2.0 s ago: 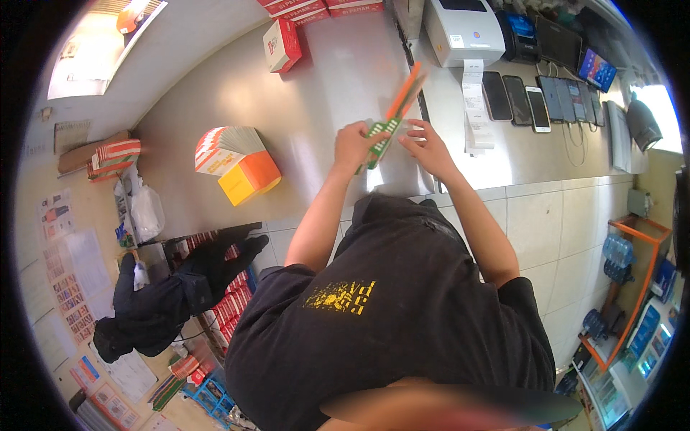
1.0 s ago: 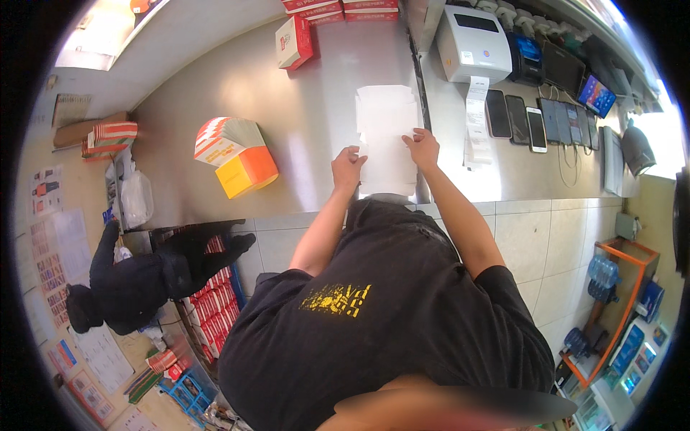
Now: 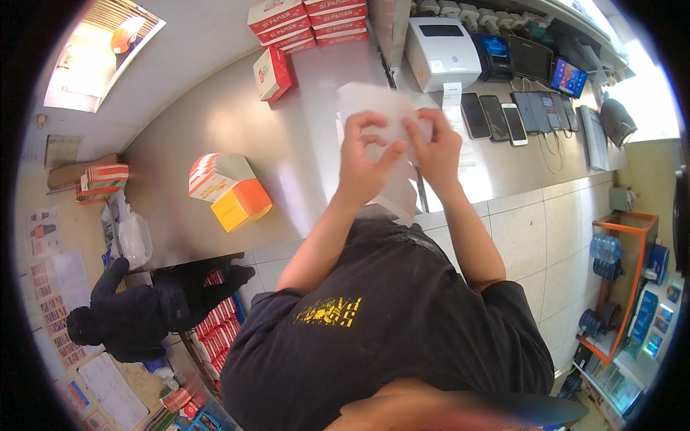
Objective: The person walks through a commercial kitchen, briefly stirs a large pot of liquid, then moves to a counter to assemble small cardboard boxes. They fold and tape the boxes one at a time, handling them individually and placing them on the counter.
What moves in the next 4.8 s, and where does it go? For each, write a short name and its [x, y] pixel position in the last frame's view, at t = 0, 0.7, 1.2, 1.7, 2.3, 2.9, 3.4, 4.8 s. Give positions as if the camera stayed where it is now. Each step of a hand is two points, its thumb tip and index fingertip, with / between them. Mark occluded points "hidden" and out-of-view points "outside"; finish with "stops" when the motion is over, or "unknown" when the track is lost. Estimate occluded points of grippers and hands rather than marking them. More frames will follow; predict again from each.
yellow, orange and green cardboard burger box: [383, 149] [470, 165] [494, 221] [488, 231] [431, 209] [450, 211] [478, 225] [510, 174]
left hand: [393, 135]/[375, 118] [465, 174]/[464, 166] [493, 217]/[492, 206] [498, 229]/[497, 218] [475, 213]/[467, 204] [439, 208]/[437, 193] [464, 217]/[460, 198] [482, 217]/[472, 199]
right hand: [410, 122]/[419, 115] [485, 174]/[482, 178] [508, 216]/[504, 214] [514, 237]/[512, 227] [493, 203]/[494, 206] [485, 178]/[466, 160] [476, 218]/[473, 211] [504, 226]/[512, 213]

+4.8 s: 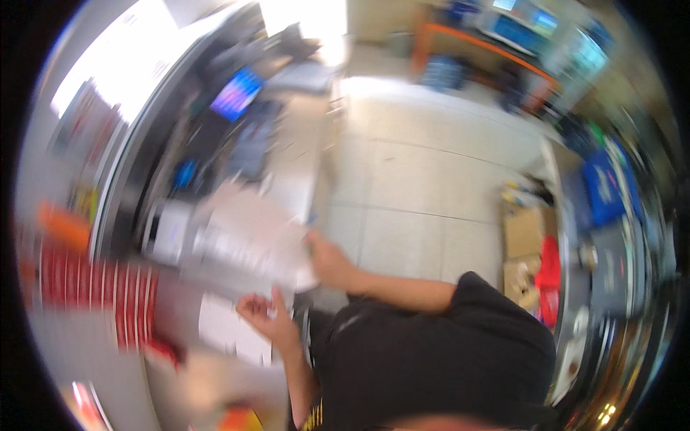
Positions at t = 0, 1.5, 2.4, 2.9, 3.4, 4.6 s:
yellow, orange and green cardboard burger box: [257, 235] [294, 284] [301, 260] [320, 251] [325, 257] [244, 395]
left hand: [277, 287]/[256, 292] [316, 268]/[313, 260] [274, 291]/[266, 280] [294, 280]/[285, 268] [295, 276]/[289, 266] [250, 408]/[248, 420]
right hand: [308, 253]/[301, 238] [324, 261]/[327, 260] [311, 263]/[320, 265] [303, 272]/[301, 263] [306, 269]/[299, 268] [220, 379]/[195, 365]

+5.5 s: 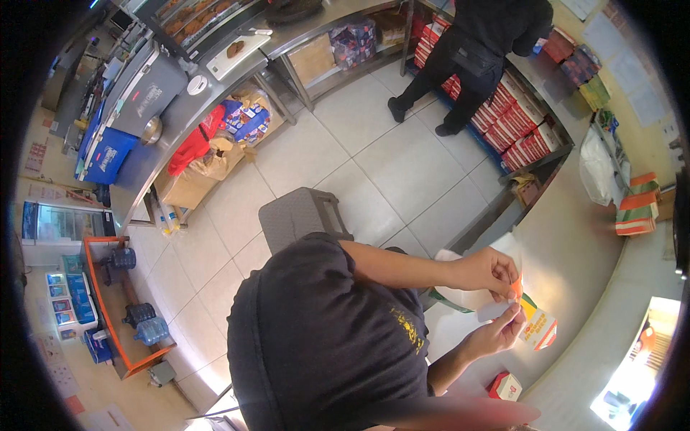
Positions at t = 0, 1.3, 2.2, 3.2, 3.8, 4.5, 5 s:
yellow, orange and green cardboard burger box: [480, 296] [495, 331] [495, 336] [481, 356] [487, 378] [486, 382] [487, 376]
left hand: [512, 297]/[509, 294] [517, 331]/[520, 328] [506, 347]/[509, 347] [510, 350]/[520, 349] [509, 359]/[517, 357] [501, 367]/[511, 366] [499, 366]/[511, 362]
right hand: [518, 308]/[509, 306] [518, 342]/[514, 346] [505, 355]/[504, 354] [495, 372]/[483, 378] [503, 368]/[503, 367] [496, 372]/[498, 372] [495, 364]/[497, 358]

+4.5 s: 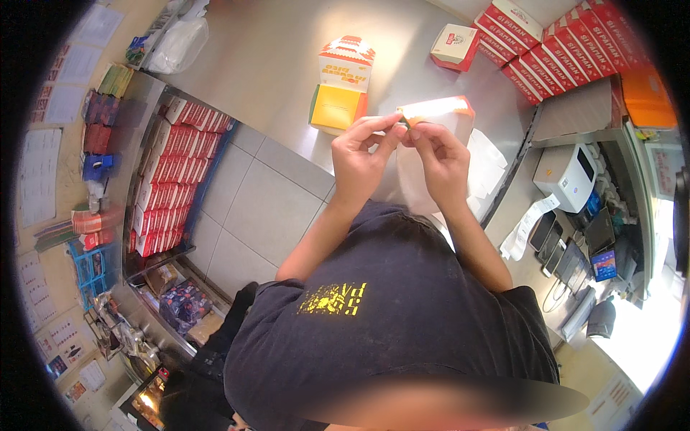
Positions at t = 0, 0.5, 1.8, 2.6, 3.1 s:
yellow, orange and green cardboard burger box: [431, 145] [424, 142] [396, 153] [346, 143] [342, 84]
left hand: [403, 132]/[398, 115] [404, 132]/[391, 119] [381, 115]/[385, 120] [353, 123]/[346, 84] [331, 88]/[323, 74]
right hand: [412, 135]/[412, 129] [405, 132]/[398, 129] [417, 148]/[414, 155] [359, 126]/[363, 114] [347, 80]/[369, 75]

